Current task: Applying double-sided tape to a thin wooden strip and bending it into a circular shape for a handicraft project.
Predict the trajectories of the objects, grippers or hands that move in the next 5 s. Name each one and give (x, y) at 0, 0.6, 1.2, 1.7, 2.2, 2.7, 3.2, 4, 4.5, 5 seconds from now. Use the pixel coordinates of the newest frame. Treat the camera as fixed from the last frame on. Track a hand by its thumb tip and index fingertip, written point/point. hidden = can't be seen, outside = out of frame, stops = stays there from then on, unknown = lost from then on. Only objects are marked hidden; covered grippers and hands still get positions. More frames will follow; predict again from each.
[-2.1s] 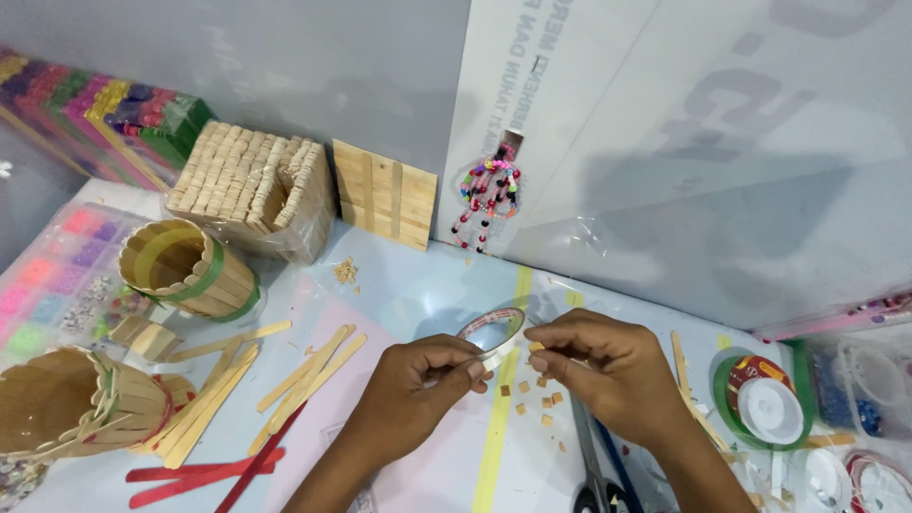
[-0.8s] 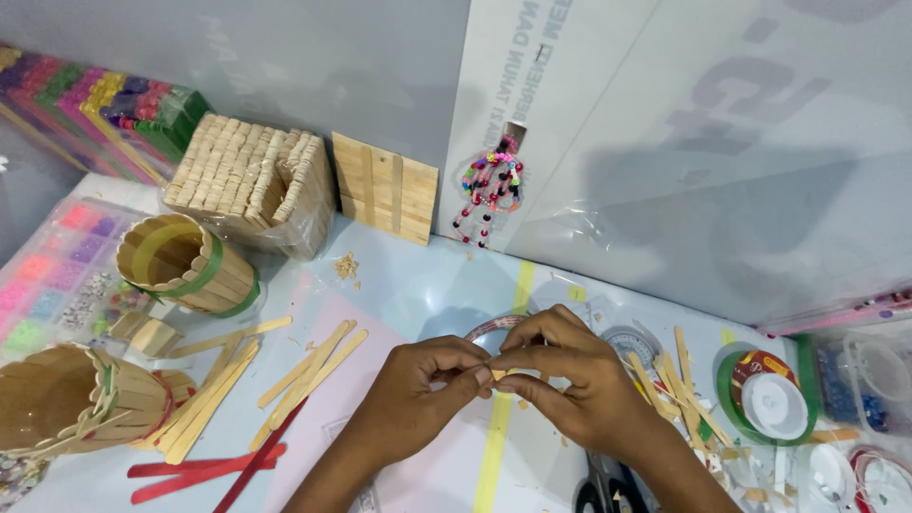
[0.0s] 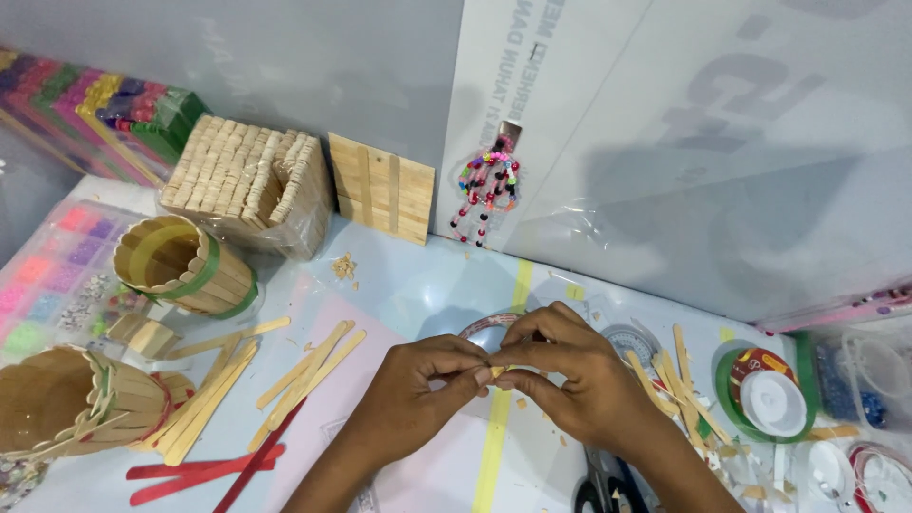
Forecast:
roll of white double-sided tape: (494, 336) (495, 336) (499, 341) (502, 343) (504, 350) (498, 344) (486, 329) (488, 327) (485, 328) (475, 336)
left hand: (489, 372)/(496, 388) (490, 373)/(502, 383) (481, 367)/(490, 387) (492, 374)/(494, 376) (486, 373)/(493, 381) (471, 355)/(481, 371) (462, 344)/(474, 358) (468, 350)/(478, 364) (466, 349)/(478, 365) (455, 354)/(466, 365)
right hand: (499, 380)/(484, 359) (499, 379)/(489, 361) (518, 361)/(503, 343) (517, 365)/(502, 349) (520, 366)/(501, 350) (525, 341)/(513, 326) (507, 396)/(508, 400) (512, 394)/(512, 396) (515, 379)/(514, 389) (523, 353)/(509, 357)

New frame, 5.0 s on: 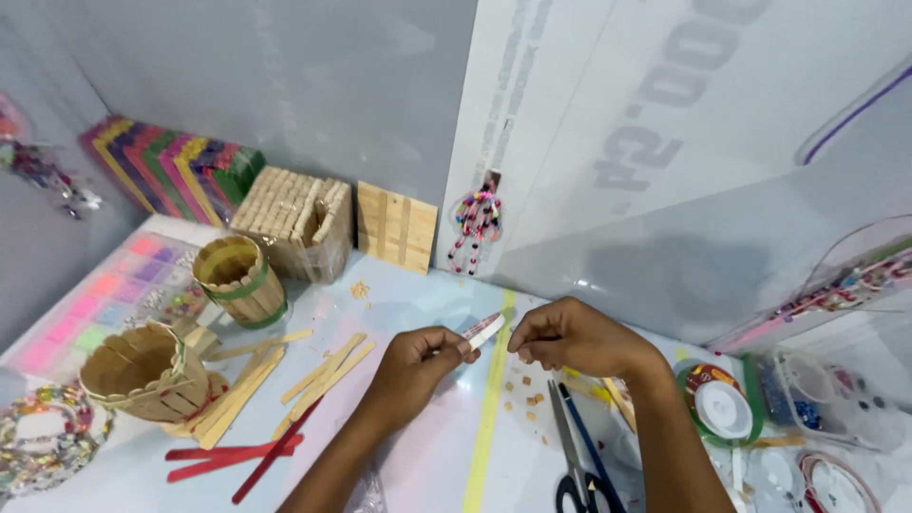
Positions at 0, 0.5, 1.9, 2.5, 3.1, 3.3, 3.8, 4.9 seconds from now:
roll of white double-sided tape: (483, 332) (477, 355) (481, 342) (489, 343) (500, 342) stops
right hand: (522, 351)/(510, 355) (483, 350)/(477, 340) (482, 355)/(476, 349) (481, 354)/(476, 348) (497, 355)/(483, 338) (497, 356)/(480, 340) (500, 356)/(481, 344) (539, 392)/(540, 395)

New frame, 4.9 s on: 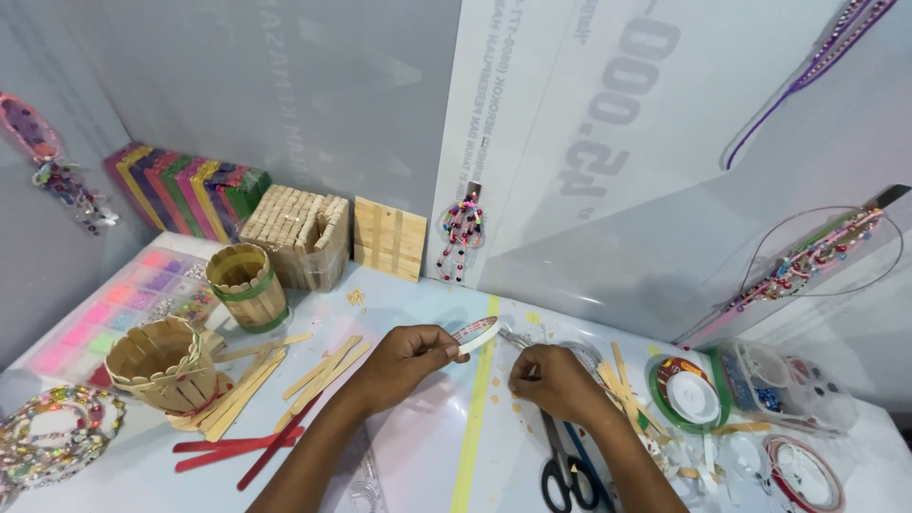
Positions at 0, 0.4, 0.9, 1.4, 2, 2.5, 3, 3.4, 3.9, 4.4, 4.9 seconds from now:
roll of white double-sided tape: (475, 335) (480, 340) (478, 339) (474, 340) (473, 339) (474, 340) (477, 345) (483, 351) (485, 347) (468, 354) (468, 353)
small wooden chip: hidden (506, 345) (470, 355) (468, 357) (468, 358) (469, 359) (470, 356) hidden hidden hidden hidden
right hand: (513, 385)/(514, 387) (508, 351)/(503, 346) (477, 363)/(477, 357) (476, 365)/(472, 355) (474, 364)/(471, 356) (473, 363)/(470, 354) (486, 367)/(468, 333) (488, 356)/(476, 341) (493, 348)/(482, 335) (506, 353)/(501, 337) (499, 384)/(499, 380)

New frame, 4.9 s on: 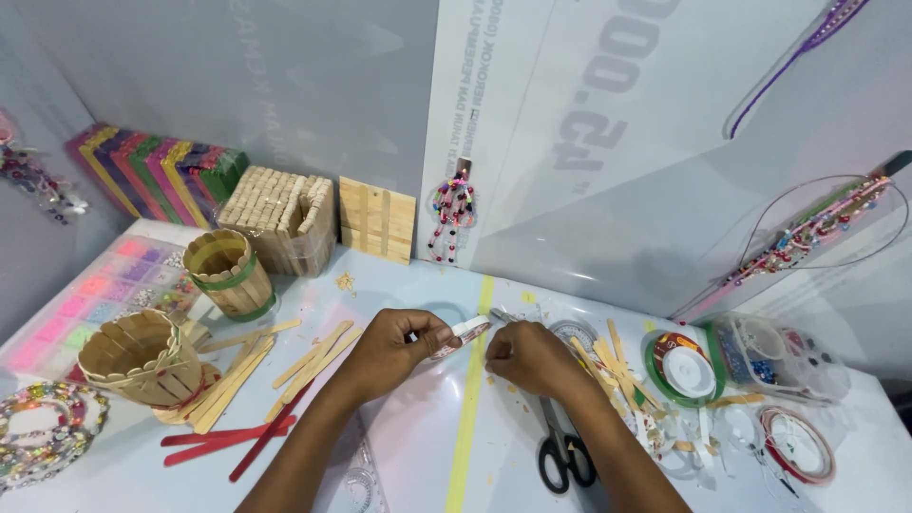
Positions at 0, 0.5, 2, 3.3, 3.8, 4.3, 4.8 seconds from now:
roll of white double-sided tape: (459, 338) (448, 332) (467, 354) (463, 358) (476, 343) (469, 325) (472, 328)
left hand: (451, 328)/(455, 343) (439, 318)/(448, 333) (451, 359)/(459, 370) (455, 357)/(461, 366) (452, 339)/(457, 357) (444, 321)/(453, 337) (448, 326)/(450, 350)
right hand: (493, 367)/(493, 363) (505, 339)/(505, 334) (467, 361)/(460, 347) (484, 351)/(466, 337) (484, 350)/(471, 337) (504, 342)/(502, 331) (496, 392)/(496, 390)

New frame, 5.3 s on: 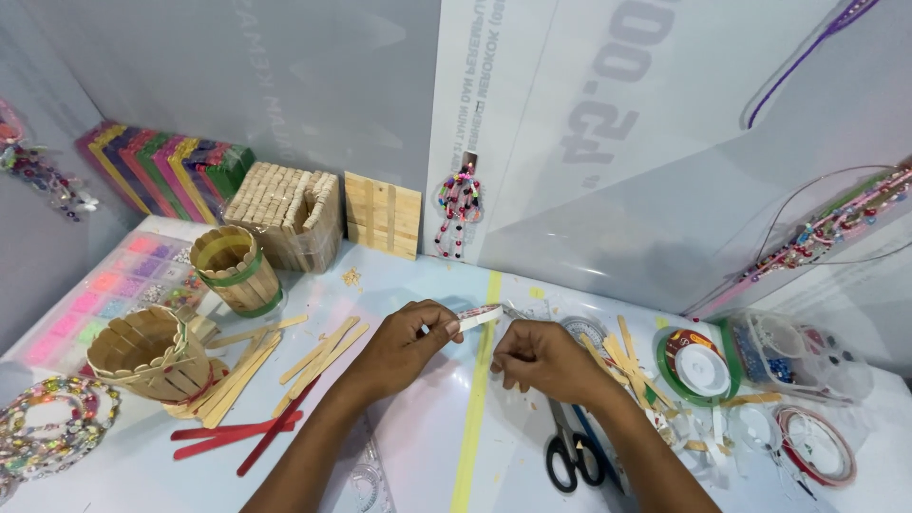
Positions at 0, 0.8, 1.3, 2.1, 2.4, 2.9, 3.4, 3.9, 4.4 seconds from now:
left hand: (451, 321)/(452, 346) (463, 332)/(465, 352) (463, 334)/(467, 351) (463, 333)/(463, 353) (464, 332)/(467, 351) (461, 331)/(464, 350) stops
right hand: (498, 365)/(497, 364) (483, 338)/(468, 315) (477, 340)/(461, 317) (473, 337)/(463, 329) (475, 339)/(468, 337) (471, 339)/(469, 341) (474, 342)/(464, 332) (490, 332)/(482, 325) (486, 334)/(477, 327)

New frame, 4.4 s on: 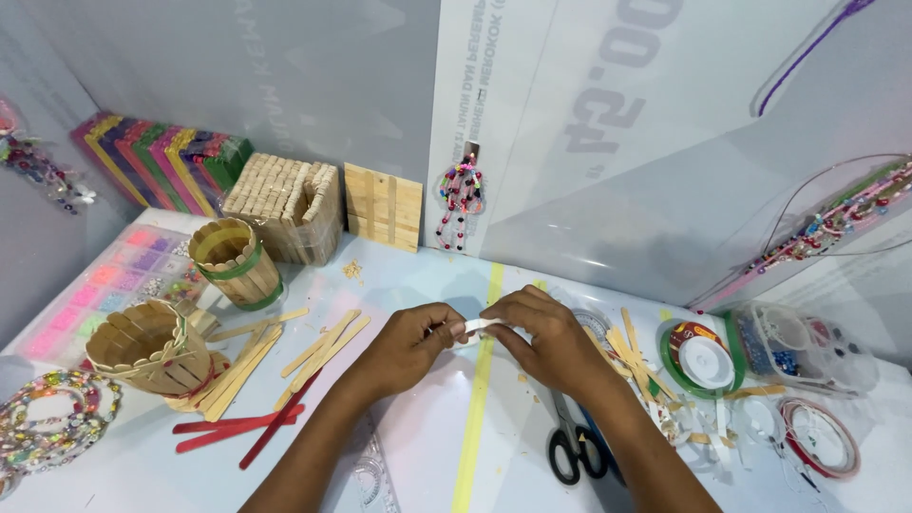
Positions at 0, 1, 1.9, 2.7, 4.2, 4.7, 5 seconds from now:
small wooden chip: hidden (525, 366) (487, 331) (476, 333) hidden hidden hidden
right hand: (488, 328)/(479, 321) (539, 364)/(535, 360) (493, 339)/(489, 324) (477, 337)/(471, 329) (494, 329)/(480, 314) (529, 356)/(523, 352) (524, 380)/(523, 381)

